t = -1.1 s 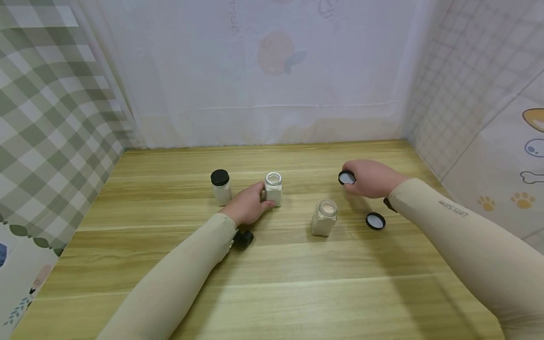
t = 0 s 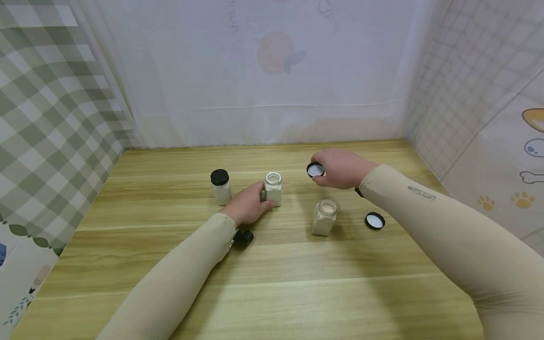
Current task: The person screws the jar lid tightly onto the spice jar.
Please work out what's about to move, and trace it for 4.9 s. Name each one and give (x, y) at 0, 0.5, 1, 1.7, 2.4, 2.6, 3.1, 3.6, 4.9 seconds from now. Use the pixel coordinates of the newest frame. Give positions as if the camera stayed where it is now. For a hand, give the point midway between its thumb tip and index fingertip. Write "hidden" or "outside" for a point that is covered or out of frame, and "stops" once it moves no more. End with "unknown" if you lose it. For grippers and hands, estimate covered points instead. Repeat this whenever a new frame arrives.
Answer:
black jar lid with white lining: (316, 170) (301, 172) (292, 172) (289, 174) (288, 175) (287, 175) (287, 174) (284, 174) (279, 175)
right hand: (322, 175) (307, 176) (298, 177) (296, 178) (296, 179) (296, 178) (296, 178) (293, 178) (286, 181)

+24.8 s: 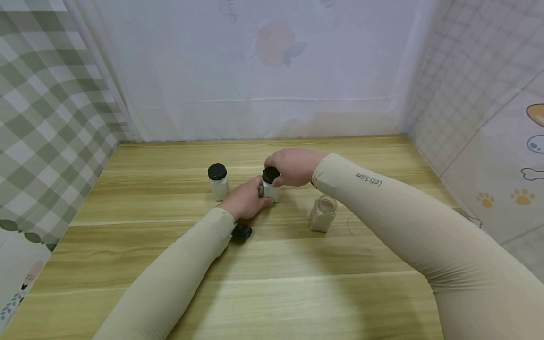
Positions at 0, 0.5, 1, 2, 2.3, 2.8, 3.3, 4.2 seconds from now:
left hand: (276, 194) (276, 194) (276, 194) (277, 194) (277, 194) (276, 194) (276, 195) (273, 173)
right hand: (277, 182) (277, 180) (276, 181) (277, 182) (276, 182) (295, 156) (348, 194) (369, 220)

